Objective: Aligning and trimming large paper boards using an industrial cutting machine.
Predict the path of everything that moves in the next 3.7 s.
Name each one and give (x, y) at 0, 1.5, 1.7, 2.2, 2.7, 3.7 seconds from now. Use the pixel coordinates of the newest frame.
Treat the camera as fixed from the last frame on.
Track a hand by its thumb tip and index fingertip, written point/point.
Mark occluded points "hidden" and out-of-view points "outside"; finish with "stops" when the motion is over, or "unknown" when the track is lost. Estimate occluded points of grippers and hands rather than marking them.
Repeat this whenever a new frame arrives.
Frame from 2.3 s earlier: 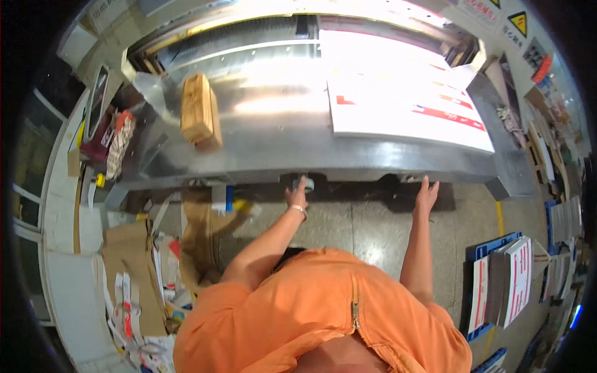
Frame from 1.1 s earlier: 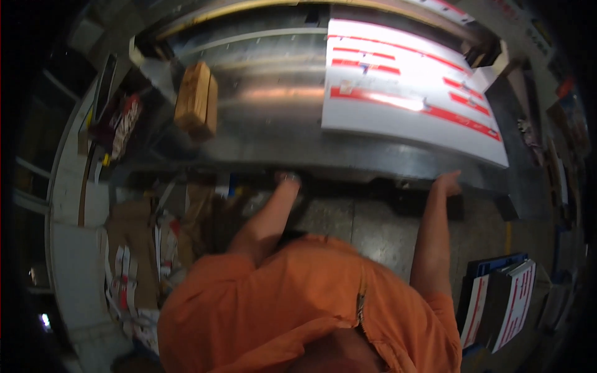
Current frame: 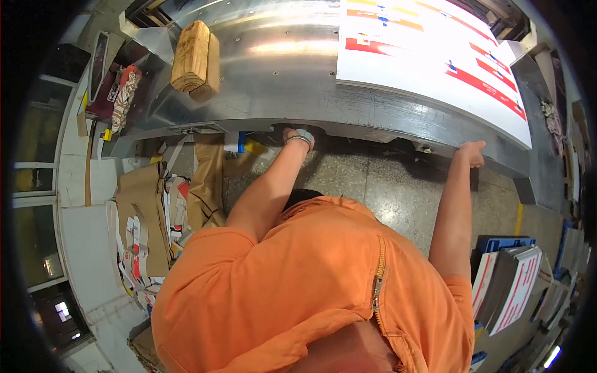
left hand: (285, 126)/(296, 124) (286, 128)/(298, 125) (285, 127)/(298, 127) (308, 104)/(309, 98) (330, 33)/(331, 32) (354, 42)/(352, 33)
right hand: (482, 143)/(478, 162) (481, 141)/(479, 164) (481, 141)/(479, 164) (475, 140)/(477, 164) (473, 137)/(474, 160) (308, 259)/(308, 263)

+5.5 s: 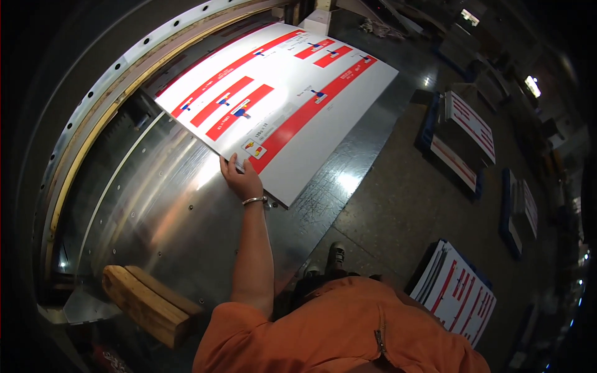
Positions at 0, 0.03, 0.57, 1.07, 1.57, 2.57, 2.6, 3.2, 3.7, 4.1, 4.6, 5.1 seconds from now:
left hand: (245, 162)/(236, 155) (244, 161)/(235, 155) (239, 158)/(228, 152) (241, 246)/(218, 234) (253, 280)/(219, 267) (252, 277)/(219, 264) unknown

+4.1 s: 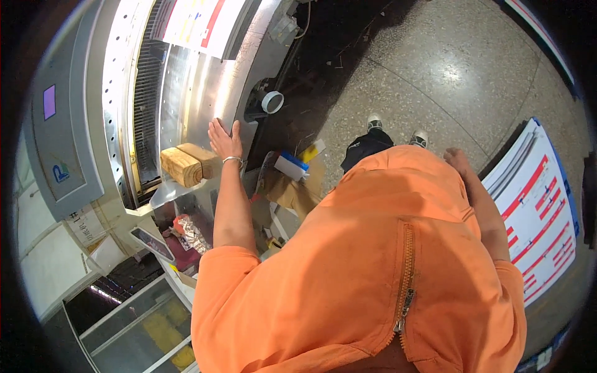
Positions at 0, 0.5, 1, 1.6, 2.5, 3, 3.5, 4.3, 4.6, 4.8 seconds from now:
round gray adjustment knob: (272, 102) (272, 102) (272, 102) (272, 102) (272, 102) (276, 97) (278, 95) (292, 96) (305, 102) (306, 106)
right hand: (446, 153)/(447, 150) (446, 152)/(447, 150) (446, 152)/(447, 148) (446, 152)/(448, 149) (448, 151)/(449, 146) (453, 150)/(454, 147) (452, 156)/(454, 154) (446, 101)/(447, 97) outside outside

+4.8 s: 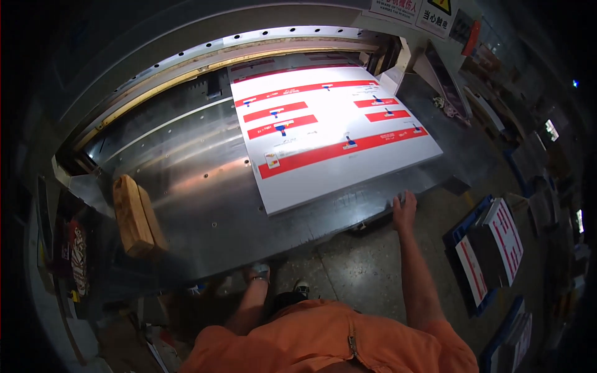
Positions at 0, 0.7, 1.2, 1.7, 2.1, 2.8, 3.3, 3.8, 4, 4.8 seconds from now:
left hand: (246, 258)/(251, 253) (246, 266)/(251, 266) (246, 275)/(245, 268) (222, 251)/(209, 235) (218, 248)/(208, 234) (202, 238)/(190, 223) (179, 226)/(167, 213) (278, 200)/(270, 170) (288, 190)/(282, 162) (289, 191)/(288, 164)
right hand: (395, 199)/(407, 192) (402, 183)/(415, 181) (405, 183)/(416, 181) (406, 185)/(416, 182) (404, 184)/(416, 180) (392, 175)/(413, 189) (365, 184)/(376, 187) outside outside outside

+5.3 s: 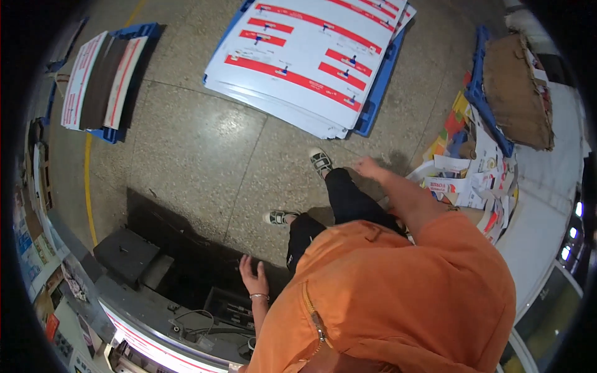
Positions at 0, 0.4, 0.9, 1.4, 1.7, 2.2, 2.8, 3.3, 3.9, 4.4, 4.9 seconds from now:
large white sheet with red printed stripes: (312, 47) (312, 47) (304, 71) (304, 70) (309, 62) (323, 25) (289, 82) (291, 82) (282, 88) (281, 78) (260, 70)
left hand: (260, 265)/(250, 259) (280, 257)/(276, 256) (274, 229)/(271, 230) (273, 220)/(272, 221) (300, 144)/(303, 150) (315, 47)/(314, 47) (268, 170)/(264, 166) (230, 164)/(231, 163) (233, 152)/(232, 155) (243, 150)/(236, 150) (284, 165)/(275, 167)
right hand: (354, 168)/(355, 168) (349, 137)/(350, 135) (345, 129)/(349, 131) (353, 124)/(354, 128) (352, 117)/(352, 120) (374, 66)/(375, 64) (345, 137)/(338, 137) (369, 85)/(363, 85) (377, 87)/(375, 86) (371, 35)/(369, 32) (356, 26)/(351, 24)

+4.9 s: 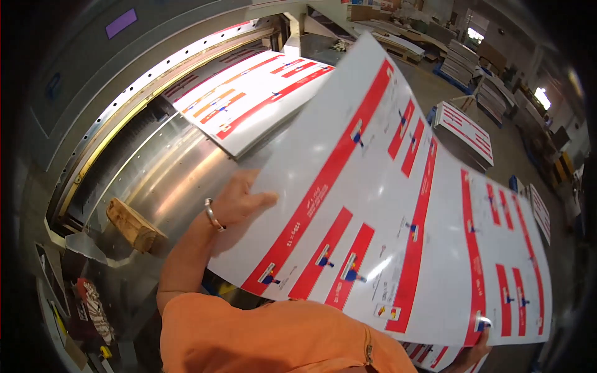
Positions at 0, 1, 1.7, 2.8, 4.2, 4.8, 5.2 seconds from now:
large white sheet with red printed stripes: (410, 224) (358, 184) (370, 175) (345, 192) (330, 134) (344, 125) (331, 147)
left hand: (277, 197)/(278, 187) (229, 175)/(217, 155) (330, 184)/(332, 181) (268, 204)/(271, 196) (268, 158)/(260, 154) (296, 175)/(282, 169) (312, 189)/(306, 182)
right hand: (485, 327)/(484, 322) (413, 275)/(411, 267) (339, 253)/(336, 239) (394, 302)/(391, 295) (380, 158)/(392, 156) (389, 127)/(393, 130) (393, 153)/(379, 150)

